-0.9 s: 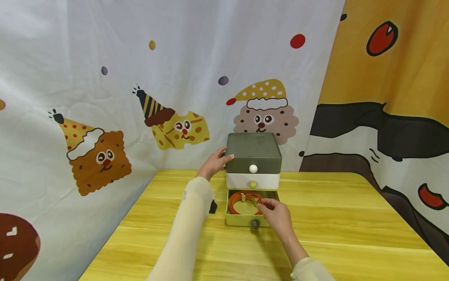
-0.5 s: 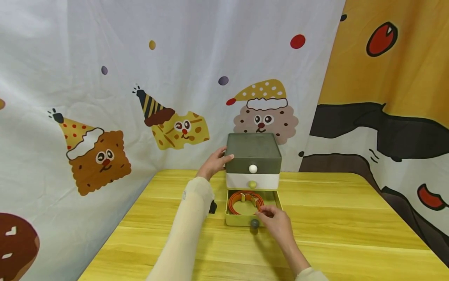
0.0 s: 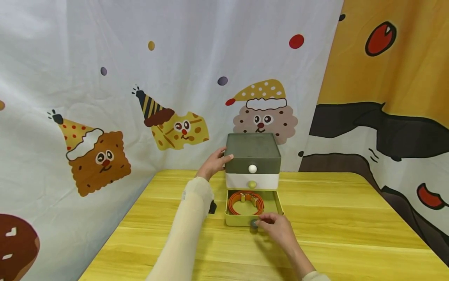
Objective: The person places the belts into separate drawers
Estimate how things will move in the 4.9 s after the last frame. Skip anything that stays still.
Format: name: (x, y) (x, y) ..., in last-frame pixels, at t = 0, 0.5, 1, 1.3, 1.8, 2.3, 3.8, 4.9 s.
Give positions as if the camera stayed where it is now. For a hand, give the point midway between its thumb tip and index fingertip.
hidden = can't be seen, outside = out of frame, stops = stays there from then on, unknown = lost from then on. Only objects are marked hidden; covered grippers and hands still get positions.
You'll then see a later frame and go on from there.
yellow-green drawer with gray knob: (254, 213) (254, 213) (254, 213) (254, 213) (254, 211) (253, 208) (252, 200) hidden
right hand: (258, 222) (257, 226) (256, 226) (256, 225) (256, 223) (255, 219) (254, 206) unknown

